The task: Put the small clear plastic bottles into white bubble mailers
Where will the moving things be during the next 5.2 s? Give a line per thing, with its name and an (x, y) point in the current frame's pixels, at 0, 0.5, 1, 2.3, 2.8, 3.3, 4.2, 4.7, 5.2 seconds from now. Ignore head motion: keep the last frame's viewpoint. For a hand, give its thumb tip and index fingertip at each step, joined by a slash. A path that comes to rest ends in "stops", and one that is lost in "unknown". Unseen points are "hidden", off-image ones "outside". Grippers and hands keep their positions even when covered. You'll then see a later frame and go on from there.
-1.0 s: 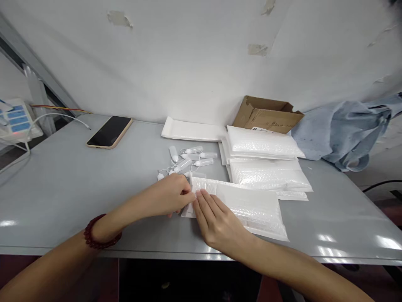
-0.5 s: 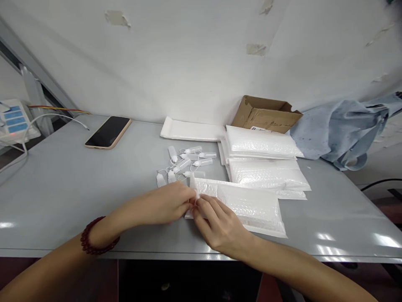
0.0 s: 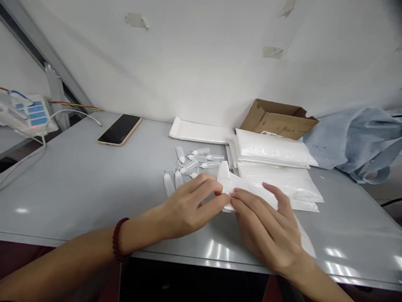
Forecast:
white bubble mailer: (264, 201) (299, 237) (310, 196) (285, 179) stops
white bubble mailer: (202, 132) (202, 132) (202, 132) (202, 132) (202, 130) (181, 116) (229, 170) (226, 210) (232, 225)
left hand: (219, 201)/(226, 201) (222, 211)/(234, 211) (247, 194)/(239, 208) (219, 146)/(210, 150) (198, 138)/(199, 140) (176, 123)/(181, 121) (196, 163)/(193, 144) (188, 184)/(204, 166) (197, 202)/(205, 198)
right hand: (242, 214)/(231, 205) (244, 220)/(228, 210) (255, 176)/(248, 174) (279, 162)/(273, 164) (273, 162)/(270, 166) (271, 161)/(270, 160) (239, 186)/(238, 182) (203, 235)/(216, 182) (206, 224)/(212, 177)

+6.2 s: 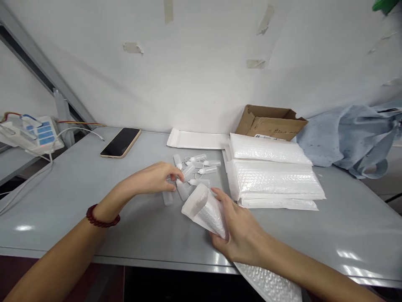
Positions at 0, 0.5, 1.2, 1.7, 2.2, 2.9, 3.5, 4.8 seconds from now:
small clear plastic bottle: (183, 190) (177, 178) hidden hidden hidden hidden hidden hidden
small clear plastic bottle: (188, 171) (188, 171) (191, 172) (193, 173) (199, 196) hidden hidden hidden
small clear plastic bottle: (168, 197) (168, 197) (168, 197) (168, 197) (168, 197) (169, 196) (198, 195) hidden
left hand: (177, 187)/(184, 184) (172, 179)/(172, 176) (193, 175)/(196, 177) (185, 176)/(183, 175) (193, 204)/(194, 210) (175, 187)/(167, 186) (199, 195)/(199, 190) (201, 201)/(206, 205)
right hand: (218, 232)/(210, 188) (219, 224)/(213, 185) (216, 227)/(213, 187) (217, 230)/(214, 188) (213, 231)/(210, 190) (215, 225)/(213, 187) stops

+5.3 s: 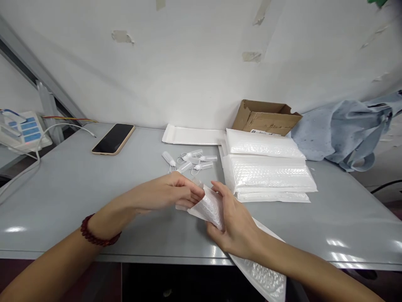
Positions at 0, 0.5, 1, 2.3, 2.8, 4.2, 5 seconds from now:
white bubble mailer: (236, 236) (236, 237) (235, 250) (211, 245) (221, 247) (280, 172) (279, 170)
right hand: (212, 221)/(210, 184) (210, 224)/(208, 183) (208, 200)/(208, 211) (211, 196)/(205, 191) (217, 195)/(220, 194) (232, 183)/(222, 187) (216, 202)/(213, 198)

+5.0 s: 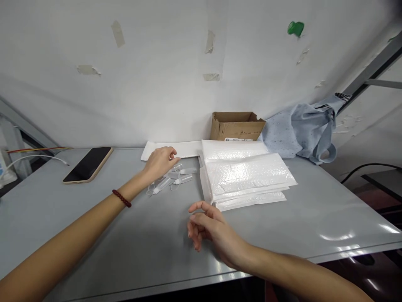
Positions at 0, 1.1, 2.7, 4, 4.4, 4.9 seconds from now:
white bubble mailer: (174, 149) (155, 140) (200, 265) (210, 257) (212, 263) (216, 266)
small clear plastic bottle: (161, 185) (161, 185) (161, 185) (160, 207) hidden hidden
left hand: (181, 159)/(178, 158) (142, 147)/(154, 143) (175, 220)/(176, 218) (154, 209)/(162, 206) (170, 216)/(174, 228) (170, 216)/(186, 206)
right hand: (192, 216)/(191, 212) (182, 227)/(184, 227) (190, 208)/(165, 247) (191, 202)/(167, 236) (190, 209)/(168, 239) (189, 209)/(169, 230)

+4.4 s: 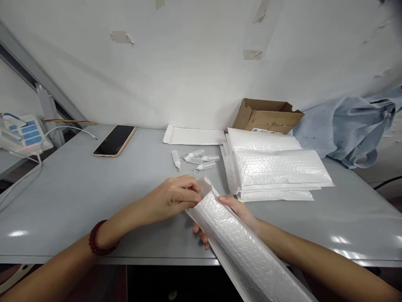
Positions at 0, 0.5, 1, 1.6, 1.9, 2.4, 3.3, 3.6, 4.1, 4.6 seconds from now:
small clear plastic bottle: (176, 159) (176, 159) (178, 160) (190, 171) (203, 192) hidden hidden hidden hidden hidden
small clear plastic bottle: (206, 166) (206, 166) (206, 166) (206, 166) (206, 166) (206, 166) (198, 163) (202, 192) hidden hidden
left hand: (198, 199)/(200, 210) (199, 199)/(215, 191) (167, 165)/(183, 162) (187, 164)/(185, 157) (201, 184)/(204, 189) (204, 203)/(209, 220) (183, 163)/(185, 162) (190, 185)/(196, 189) (209, 201)/(213, 206) (205, 196)/(215, 210)

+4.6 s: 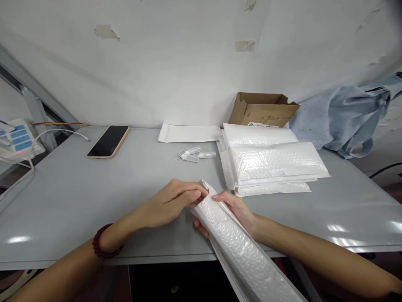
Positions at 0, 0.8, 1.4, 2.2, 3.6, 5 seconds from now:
white bubble mailer: (241, 247) (239, 247) (235, 250) (243, 248) (218, 243) (268, 131)
left hand: (201, 193)/(212, 207) (209, 228)/(201, 203) (208, 217)/(201, 212) (202, 215)/(205, 209) (188, 216)/(202, 198) (241, 130)/(230, 137)
right hand: (213, 195)/(195, 214) (213, 194)/(203, 213) (211, 192)/(195, 208) (216, 211)/(189, 213) (209, 191)/(203, 197) (208, 184)/(198, 213)

